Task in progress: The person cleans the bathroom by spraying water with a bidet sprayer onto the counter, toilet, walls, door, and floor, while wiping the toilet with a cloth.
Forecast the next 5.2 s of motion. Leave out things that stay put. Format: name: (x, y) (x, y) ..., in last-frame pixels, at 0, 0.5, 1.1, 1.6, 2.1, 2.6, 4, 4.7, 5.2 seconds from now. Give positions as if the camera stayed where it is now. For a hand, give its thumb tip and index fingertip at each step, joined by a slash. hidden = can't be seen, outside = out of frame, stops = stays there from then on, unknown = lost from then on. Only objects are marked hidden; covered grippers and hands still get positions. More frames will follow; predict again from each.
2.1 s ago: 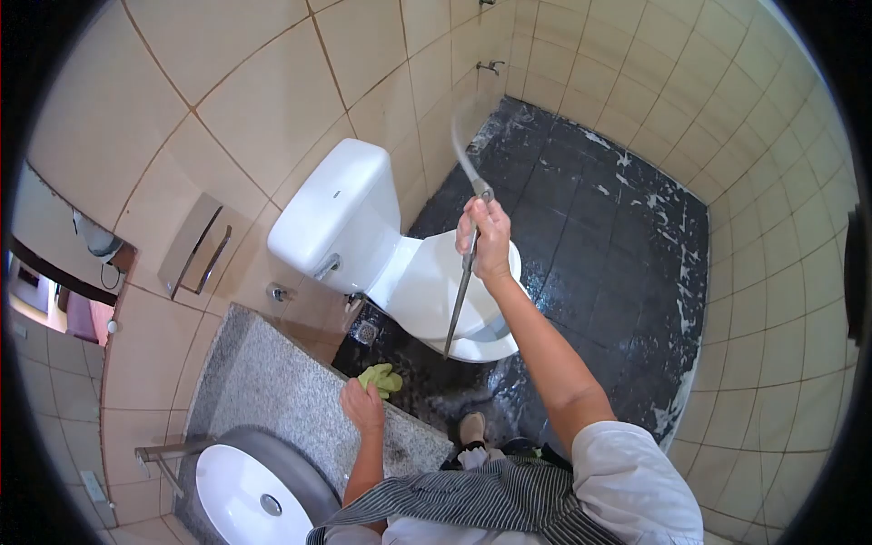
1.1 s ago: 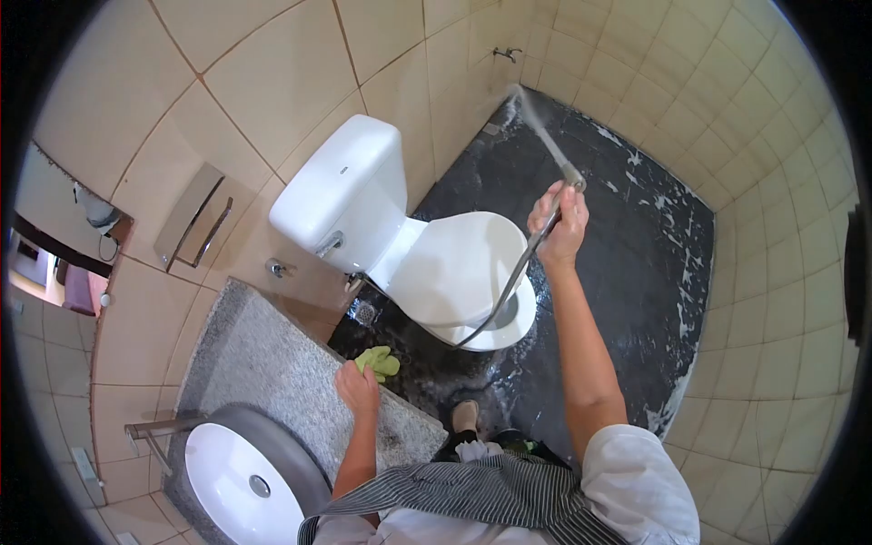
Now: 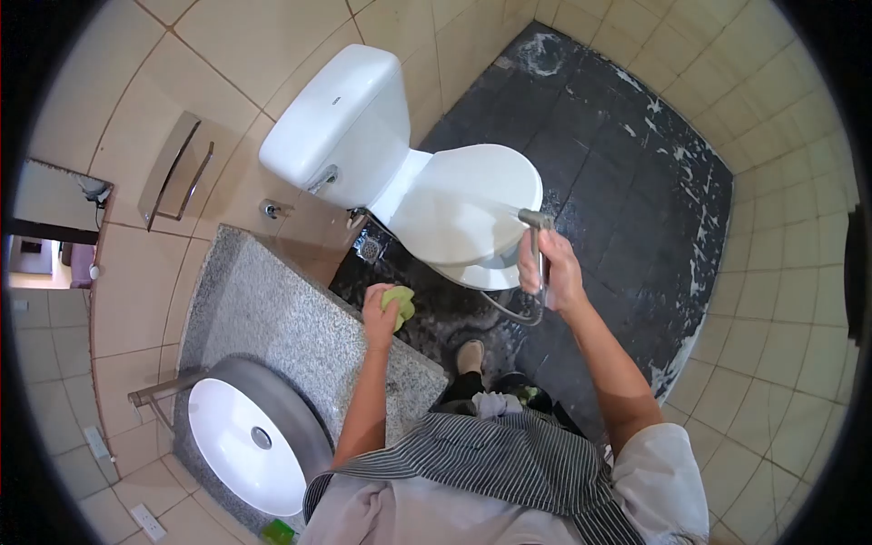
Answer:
metal bidet sprayer: (537, 233) (626, 267) (591, 216) (486, 223) (508, 262) (589, 272) (594, 361) (598, 341) (589, 267)
green cleaning cloth: (398, 304) (463, 309) (395, 276) (358, 255) (384, 305) (409, 313) (534, 414) (521, 401) (521, 401)
white toilet lid: (467, 203) (482, 206) (414, 158) (398, 161) stops
white toilet seat: (488, 275) (488, 275) (488, 275) (488, 275) (488, 275) (488, 275) (488, 275) (542, 261) (426, 171)
left hand: (395, 297)/(392, 289) (461, 299)/(460, 269) (392, 249)/(381, 210) (360, 231)/(350, 215) (393, 282)/(391, 269) (430, 303)/(429, 292) (541, 407)/(544, 393) (532, 276)/(529, 244) (479, 180)/(469, 166)
right hand: (544, 226)/(530, 244) (638, 263)/(619, 263) (605, 214)/(586, 210) (495, 216)/(480, 228) (510, 256)/(502, 266) (595, 263)/(583, 268) (602, 360)/(586, 360) (603, 347)/(587, 340) (598, 277)/(574, 268)

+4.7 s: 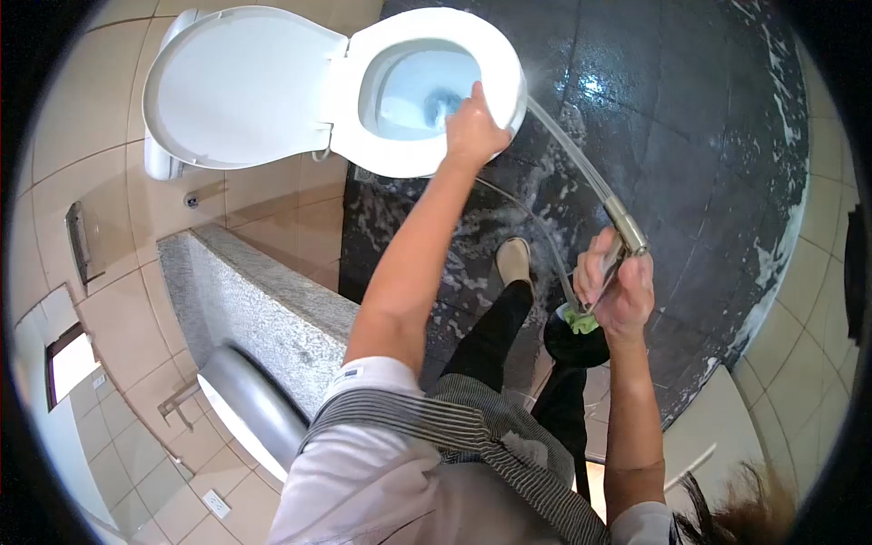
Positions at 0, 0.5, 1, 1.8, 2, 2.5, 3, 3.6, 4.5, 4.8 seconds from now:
metal bidet sprayer: (623, 243) (281, 45) (262, 171) (320, 19) (380, 72) (399, 64) (453, 41) (474, 170) (563, 223) (612, 214)
white toilet seat: (425, 93) (268, 74) (245, 96) (242, 94) (240, 95) (240, 92) (241, 94) (240, 96) (241, 85) (251, 86)
left hand: (498, 129)/(469, 82) (192, 70)/(217, 53) (145, 102)/(176, 99) (137, 110)/(170, 98) (138, 110)/(169, 98) (140, 109)/(170, 97) (139, 110)/(171, 99) (142, 109)/(173, 99) (172, 117)/(138, 132) (279, 90)/(259, 51)
right hand: (635, 260)/(597, 239) (287, 51)/(269, 81) (253, 169)/(257, 183) outside/(306, 17) (384, 58)/(372, 76) (406, 49)/(393, 66) (452, 28)/(445, 44) (473, 162)/(469, 176) (581, 222)/(563, 219) (626, 215)/(613, 211)

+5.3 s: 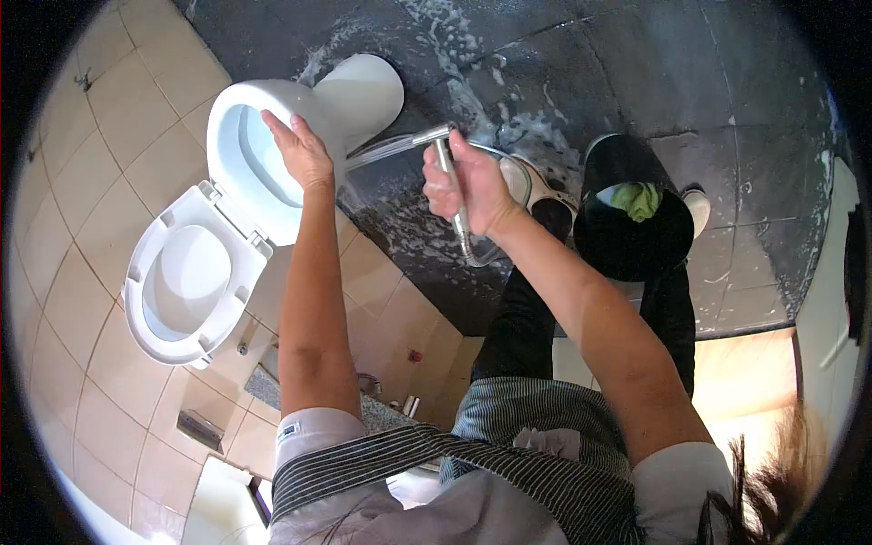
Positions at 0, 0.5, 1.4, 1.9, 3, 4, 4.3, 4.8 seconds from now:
metal bidet sprayer: (443, 150) (494, 102) (411, 257) (409, 85) (152, 86) (173, 55) (211, 14) (138, 98)
left hand: (293, 112)/(268, 107) (303, 106)/(263, 116) (304, 107)/(268, 112) (296, 113)/(257, 121) (228, 83)/(228, 106) stops
right hand: (457, 125)/(435, 157) (509, 85)/(487, 101) (429, 260)/(430, 251) (419, 70)/(396, 91) (148, 78)/(151, 94) (166, 50)/(172, 61) (207, 9)/(213, 19) (135, 93)/(141, 103)

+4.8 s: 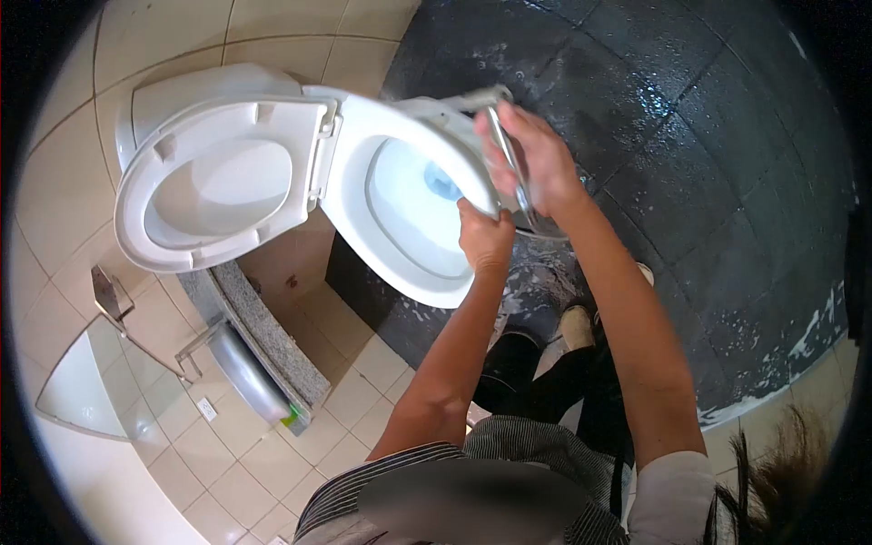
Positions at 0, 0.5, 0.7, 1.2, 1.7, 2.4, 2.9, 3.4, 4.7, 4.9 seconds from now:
metal bidet sprayer: (493, 120) (443, 157) (491, 267) (316, 326) (258, 507) hidden hidden hidden (638, 541) (621, 531)
left hand: (501, 209)/(472, 200) (499, 215)/(468, 208) (499, 243)/(463, 223) (439, 353)/(400, 334) (382, 510)/(308, 457) outside unknown
right hand: (505, 102)/(484, 129) (439, 144)/(439, 167) (488, 255)/(488, 271) (312, 334)/(326, 328) (262, 512)/(268, 493) unknown

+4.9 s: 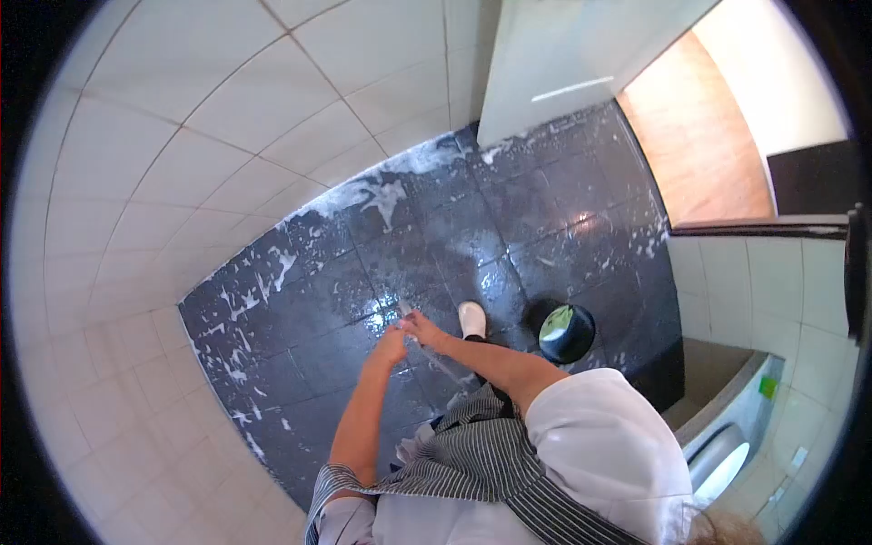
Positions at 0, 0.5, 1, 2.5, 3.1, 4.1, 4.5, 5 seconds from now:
metal bidet sprayer: (405, 313) (438, 302) (451, 289) (729, 404) (745, 426) (735, 336) (736, 271) (722, 244)
left hand: (404, 341)/(407, 324) (352, 356)/(351, 350) (325, 341)/(327, 340) (413, 223)/(422, 213) (454, 241)/(461, 230) (427, 259)/(431, 248) (435, 217)/(438, 210) (497, 113)/(494, 114)
right hand: (398, 316)/(400, 312) (428, 306)/(436, 299) (440, 293)/(450, 291) (733, 399)/(729, 394) (751, 420)/(745, 418) (739, 325)/(732, 331) (734, 265)/(730, 271) (721, 240)/(716, 243)

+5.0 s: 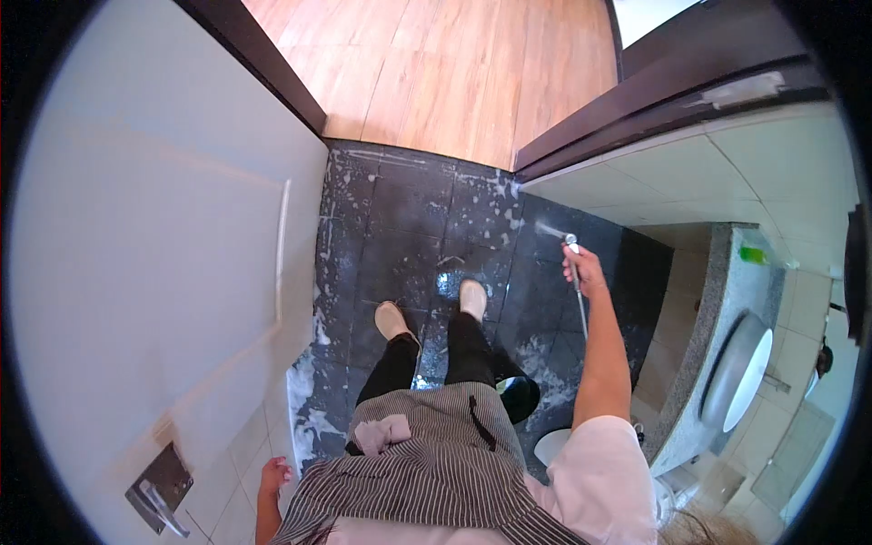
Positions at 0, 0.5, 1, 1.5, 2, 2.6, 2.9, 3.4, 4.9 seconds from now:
metal bidet sprayer: (571, 247) (599, 208) (565, 210) (545, 225) (519, 248) (491, 260) (514, 242) (517, 247) (552, 360)
left hand: (286, 464)/(285, 455) (344, 448)/(343, 443) (351, 436)/(347, 431) (369, 444)/(366, 441) (377, 453)/(377, 449) (384, 455)/(383, 453) (385, 447)/(385, 446) (387, 443)/(386, 441) (370, 464)/(366, 455)
right hand: (565, 248)/(562, 250) (596, 206)/(587, 206) (571, 209)/(558, 210) (551, 225)/(536, 224) (524, 249)/(508, 248) (496, 261)/(483, 261) (516, 241)/(508, 241) (518, 245)/(510, 246) (566, 369)/(541, 362)

